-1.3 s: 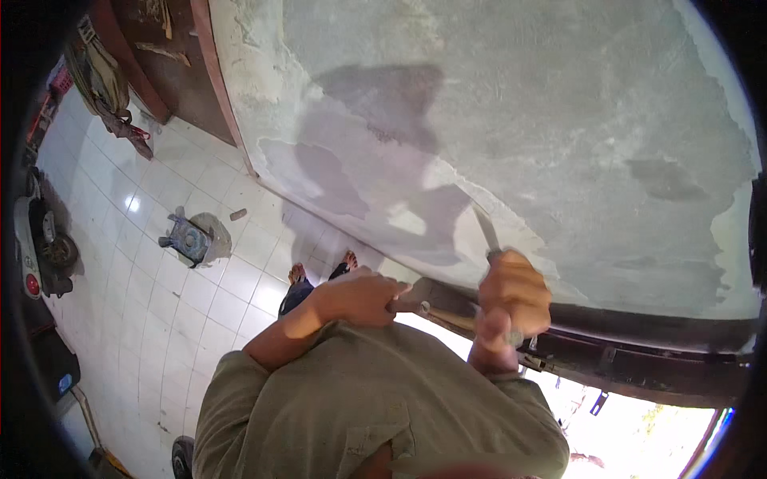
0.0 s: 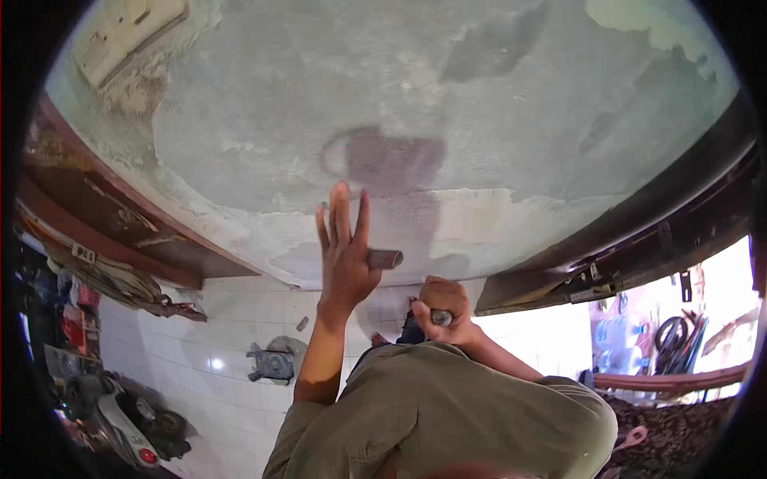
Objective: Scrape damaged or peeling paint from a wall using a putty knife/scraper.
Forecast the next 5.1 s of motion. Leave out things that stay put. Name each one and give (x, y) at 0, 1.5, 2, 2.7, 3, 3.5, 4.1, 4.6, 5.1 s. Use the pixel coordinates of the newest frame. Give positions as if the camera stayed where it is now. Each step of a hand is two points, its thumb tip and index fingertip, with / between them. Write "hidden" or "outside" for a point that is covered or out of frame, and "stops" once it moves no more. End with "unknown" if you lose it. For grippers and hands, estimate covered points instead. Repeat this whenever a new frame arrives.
metal putty knife with green handle: (440, 315) (516, 281) (523, 274) (520, 275) (537, 288) (541, 285) (469, 296) (296, 255) (242, 252)
folded reddish-brown sandpaper: (383, 259) (484, 285) (492, 275) (501, 285) (450, 144) (274, 192) (238, 250) hidden hidden
left hand: (382, 251)/(365, 195) (470, 286)/(465, 280) (482, 270)/(472, 266) (514, 299)/(511, 251) (452, 166)/(453, 116) (288, 173)/(249, 169) (256, 245)/(231, 238) (324, 308)/(299, 279) (324, 282)/(295, 239)
right hand: (414, 306)/(433, 314) (496, 287)/(493, 278) (503, 275)/(500, 268) (507, 282)/(501, 283) (520, 261)/(502, 257) (526, 260)/(516, 260) (458, 262)/(455, 269) (318, 289)/(342, 272) (246, 314)/(275, 287)

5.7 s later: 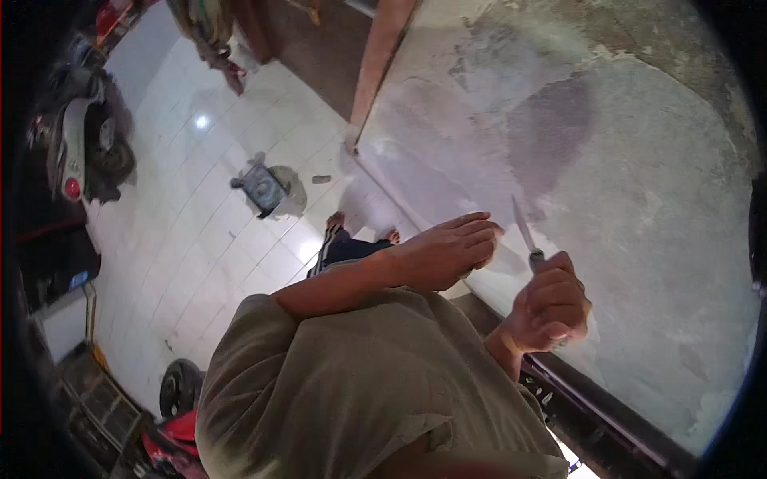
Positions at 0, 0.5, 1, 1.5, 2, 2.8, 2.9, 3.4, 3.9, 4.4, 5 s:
metal putty knife with green handle: (536, 255) (524, 223) (532, 241) (522, 238) (516, 234) (511, 263) (483, 240) (513, 236) (491, 235) (480, 243) (538, 237)
folded reddish-brown sandpaper: hidden (459, 245) (467, 268) (460, 278) (455, 278) (435, 256) (428, 258) (414, 258) hidden hidden (387, 257)
left hand: (468, 266)/(479, 262) (459, 262)/(515, 194) (466, 278)/(517, 202) (457, 295)/(514, 217) (453, 293)/(501, 233) (428, 277)/(478, 198) (424, 274)/(473, 199) (410, 276)/(463, 212) (399, 281)/(425, 259) (391, 284)/(418, 269) (379, 281)/(402, 268)
right hand: (557, 338)/(538, 316) (497, 304)/(503, 283) (534, 309)/(513, 291) (473, 305)/(493, 292) (487, 289)/(489, 281) (487, 244)/(488, 255) (481, 231)/(484, 245) (459, 251)/(476, 273) (432, 260)/(456, 277) (442, 242)/(463, 250) (459, 267)/(474, 284)

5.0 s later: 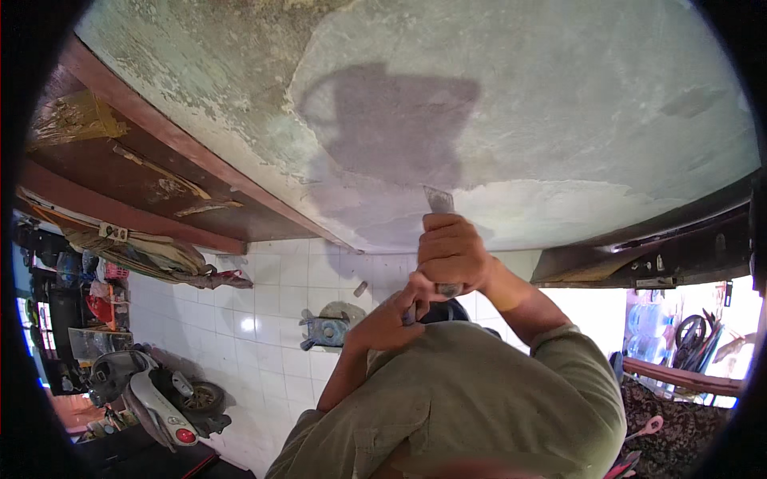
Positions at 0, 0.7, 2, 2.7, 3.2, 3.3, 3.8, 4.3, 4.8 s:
metal putty knife with green handle: (442, 214) (444, 217) (444, 236) (459, 251) (451, 258) (443, 255) (452, 242) (459, 224) (466, 223)
folded reddish-brown sandpaper: (410, 314) (411, 317) (401, 319) (392, 309) (391, 306) (386, 317) (385, 311) stops
left hand: (420, 333)/(426, 310) (419, 333)/(424, 310) (413, 336)/(423, 297) (400, 329)/(406, 262) (400, 325)/(403, 263) (394, 328)/(399, 268) (393, 325)/(398, 260) (401, 318)/(415, 293) (393, 331)/(400, 272)
right hand: (407, 293)/(437, 289) (406, 287)/(433, 284) (412, 276)/(424, 267) (428, 277)/(438, 271) (422, 287)/(434, 281) (424, 307)/(428, 297) (430, 290)/(439, 286) (427, 308)/(437, 292) (421, 301)/(441, 293)

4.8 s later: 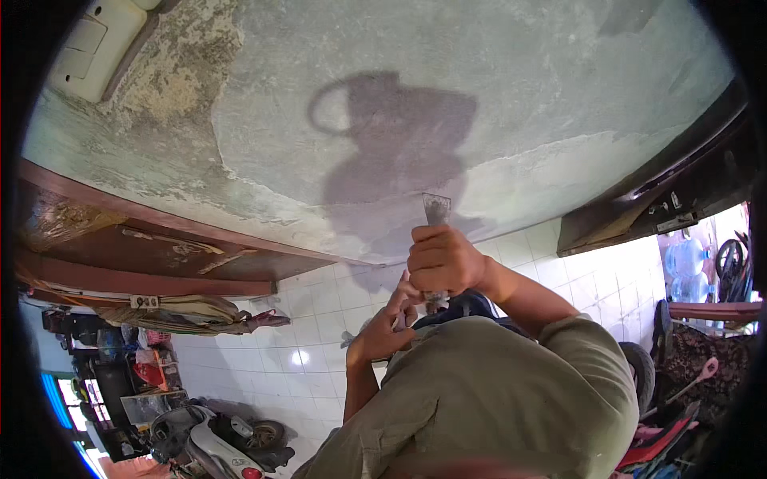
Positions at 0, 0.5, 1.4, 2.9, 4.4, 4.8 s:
metal putty knife with green handle: (436, 223) (436, 224) (468, 233) (433, 232) (451, 229) (447, 221)
folded reddish-brown sandpaper: (400, 320) (401, 320) (411, 267) (447, 285) (467, 308) (469, 306)
left hand: (411, 338)/(404, 281) (413, 335)/(418, 306) (406, 238)/(410, 237) (469, 286)/(449, 227) (471, 326)/(481, 294) (471, 323)/(480, 288)
right hand: (410, 308)/(428, 297) (412, 300)/(422, 290) (454, 273)/(468, 283) (437, 310)/(446, 286) (440, 276)/(463, 279) (438, 285)/(478, 279)

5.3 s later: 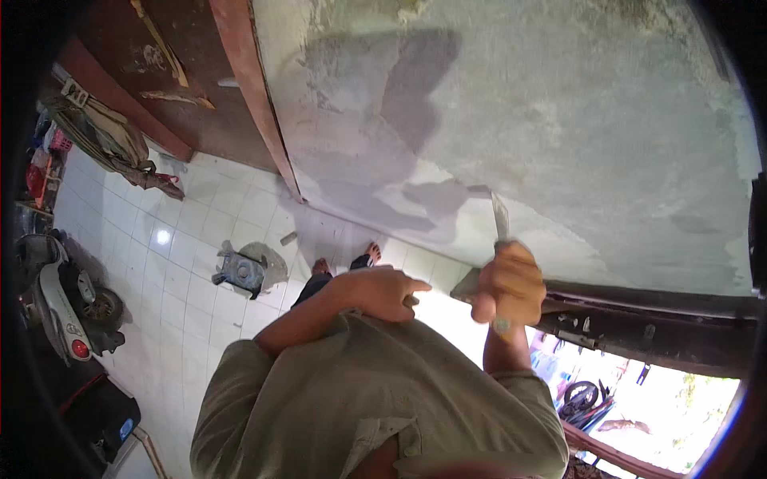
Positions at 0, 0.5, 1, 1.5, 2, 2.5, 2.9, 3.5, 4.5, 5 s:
metal putty knife with green handle: (503, 242) (501, 244) (494, 225) (482, 253) (412, 289) (430, 314) (427, 312) (401, 266) (407, 208) (410, 199)
folded reddish-brown sandpaper: (410, 301) (404, 306) (399, 298) (387, 298) hidden hidden hidden (388, 284) (325, 90) (314, 87)
left hand: (407, 314)/(427, 285) (403, 318)/(419, 284) (396, 311)/(419, 281) (384, 313)/(406, 286) (380, 289)/(379, 289) (422, 281)/(426, 300) (424, 280)/(428, 292) (409, 242)/(411, 248) (268, 125)/(305, 102) (252, 139)/(285, 110)
right hand: (481, 270)/(498, 284) (460, 262)/(479, 286) (450, 263)/(473, 284) (456, 232)/(469, 256) (382, 297)/(390, 299) (377, 376)/(399, 366) (416, 374)/(425, 368) (403, 305)/(403, 281) (376, 216)/(418, 215) (389, 211)/(427, 208)

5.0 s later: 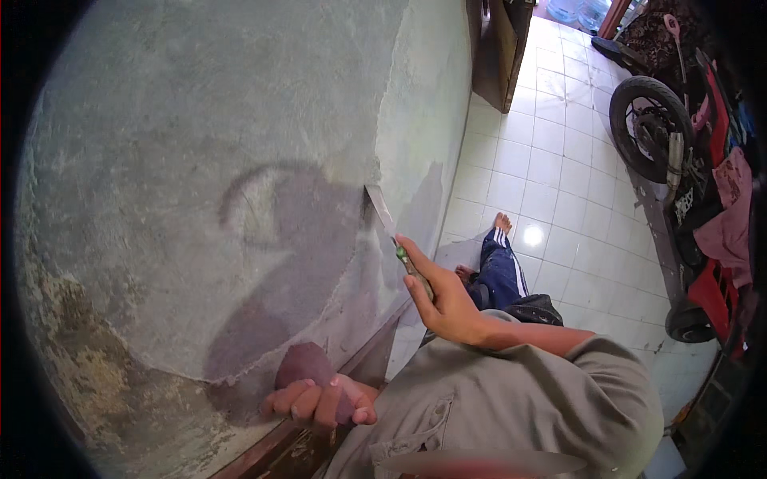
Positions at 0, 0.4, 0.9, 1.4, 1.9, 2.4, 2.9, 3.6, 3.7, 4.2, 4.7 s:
metal putty knife with green handle: (399, 249) (410, 235) (409, 254) (407, 222) (409, 224) (396, 228) (468, 235) (635, 215) (642, 193) (614, 48) outside
folded reddish-brown sandpaper: (310, 375) (311, 368) (309, 370) (308, 367) (308, 372) (308, 360) (333, 336) (590, 221) (593, 206) (540, 101) (508, 68)
left hand: (357, 417)/(333, 394) (355, 411)/(334, 389) (352, 410)/(331, 386) (349, 409)/(328, 379) (354, 414)/(333, 388) (352, 398)/(331, 379) (369, 363)/(355, 340) (616, 223)/(603, 218) (621, 205)/(609, 202) (568, 90)/(541, 63) (528, 50)/(495, 35)
right hand: (414, 270)/(407, 228) (419, 272)/(408, 231) (421, 285)/(409, 245) (413, 261)/(408, 219) (421, 262)/(408, 214) (408, 264)/(399, 213) (496, 273)/(480, 229) (657, 225)/(646, 202) (666, 196)/(652, 177) (674, 61)/(644, 81) outside

